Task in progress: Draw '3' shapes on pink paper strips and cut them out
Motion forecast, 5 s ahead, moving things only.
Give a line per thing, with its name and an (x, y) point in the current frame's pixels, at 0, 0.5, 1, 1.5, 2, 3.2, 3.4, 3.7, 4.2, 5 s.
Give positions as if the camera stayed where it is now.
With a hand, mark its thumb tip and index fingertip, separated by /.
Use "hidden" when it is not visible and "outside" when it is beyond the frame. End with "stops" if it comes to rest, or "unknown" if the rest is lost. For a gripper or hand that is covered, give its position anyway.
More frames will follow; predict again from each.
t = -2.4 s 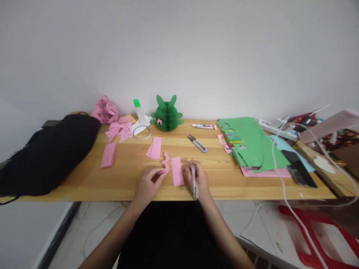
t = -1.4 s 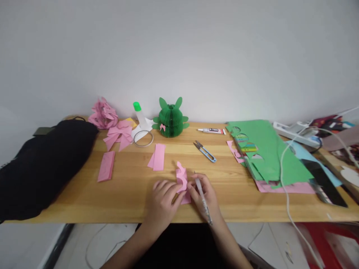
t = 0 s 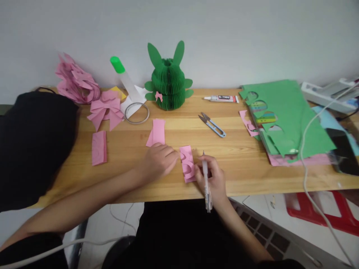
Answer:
clear gel pen: (206, 182) (206, 182) (205, 182) (199, 180) (198, 179) (200, 178) (200, 177) (197, 177) (192, 171) (192, 171)
left hand: (177, 155)/(176, 159) (174, 158)/(179, 156) (175, 157)/(180, 155) (175, 155)/(181, 152) (175, 154)/(182, 150) (176, 155)/(182, 151) (175, 155)/(181, 150) (174, 157)/(179, 151) stops
right hand: (197, 167)/(198, 160) (196, 167)/(197, 161) (195, 166)/(197, 161) (195, 167)/(196, 161) (195, 167)/(195, 161) (195, 167)/(192, 154) (195, 169)/(191, 153) (193, 169)/(188, 154) stops

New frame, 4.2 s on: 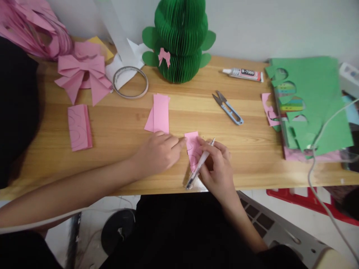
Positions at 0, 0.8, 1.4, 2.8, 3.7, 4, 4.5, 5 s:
clear gel pen: (200, 164) (201, 163) (202, 163) (227, 185) (223, 186) (220, 187) (216, 186) (208, 190)
right hand: (200, 158)/(198, 146) (201, 158)/(198, 146) (202, 157)/(199, 145) (207, 166)/(209, 158) (204, 166)/(200, 158) (204, 168)/(199, 162) (204, 167)/(197, 162) (200, 166)/(194, 163)

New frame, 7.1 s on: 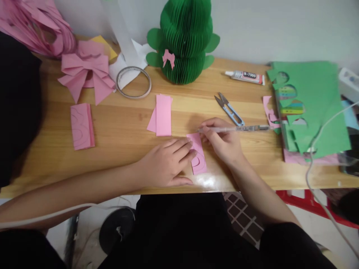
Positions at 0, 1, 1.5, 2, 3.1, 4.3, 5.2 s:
clear gel pen: (234, 129) (223, 134) (221, 134) (221, 133) (226, 135) (229, 136) (235, 133)
right hand: (203, 127)/(200, 130) (193, 130)/(195, 136) (191, 130)/(194, 136) (193, 130)/(194, 136) (197, 130)/(199, 139) (202, 132)/(205, 141) (205, 134)/(208, 143)

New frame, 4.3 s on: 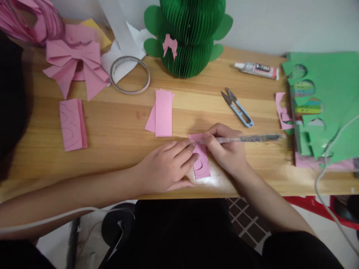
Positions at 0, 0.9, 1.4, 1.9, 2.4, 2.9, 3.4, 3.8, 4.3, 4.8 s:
clear gel pen: (238, 139) (244, 136) (246, 134) (244, 134) (280, 140) (249, 158) (249, 161) (250, 166) (249, 168) (251, 165)
right hand: (206, 134)/(209, 144) (210, 136)/(213, 146) (211, 136)/(214, 147) (211, 139)/(212, 147) (237, 122)/(231, 129) (213, 150)/(214, 149) (211, 152)/(213, 150) (210, 156)/(213, 155) (209, 159)/(210, 159) (210, 157)/(212, 156)

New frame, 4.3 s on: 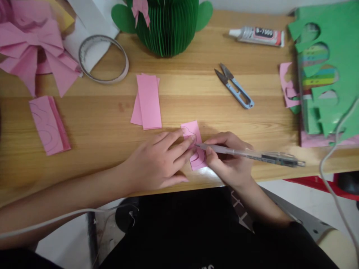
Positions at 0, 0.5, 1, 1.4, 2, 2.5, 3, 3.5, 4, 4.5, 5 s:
clear gel pen: (248, 155) (251, 151) (246, 151) (250, 151) (249, 154) (257, 153) (262, 134) (233, 145) (228, 147) (232, 147) (232, 148)
right hand: (204, 148)/(205, 148) (206, 146)/(208, 145) (204, 143)/(207, 139) (206, 147)/(208, 148) (205, 147)/(207, 148) (212, 145)/(213, 146) (210, 131)/(213, 134) (195, 142)/(195, 138) (193, 142)/(190, 139) (195, 142)/(193, 138) (197, 142)/(195, 139)

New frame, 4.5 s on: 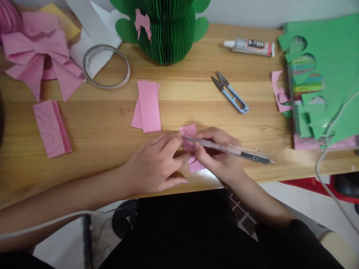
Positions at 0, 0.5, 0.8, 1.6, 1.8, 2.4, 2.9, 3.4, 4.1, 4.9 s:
clear gel pen: (227, 149) (227, 151) (236, 153) (235, 153) (232, 153) (272, 171) (254, 185) (252, 179) (231, 194) (231, 194)
left hand: (189, 176)/(191, 152) (189, 174)/(190, 153) (189, 177)/(189, 154) (189, 174)/(187, 154) (189, 174)/(186, 155) (189, 175)/(191, 153) (189, 176)/(191, 153) (190, 175)/(191, 153) (189, 173)/(191, 153) (196, 193)/(196, 163)
right hand: (193, 145)/(191, 141) (195, 145)/(193, 142) (197, 146)/(197, 146) (196, 150)/(194, 150) (194, 151)/(193, 150) (216, 154)/(218, 152) (211, 168)/(212, 165) (215, 160)/(214, 151) (207, 169)/(200, 163) (208, 169)/(202, 164)

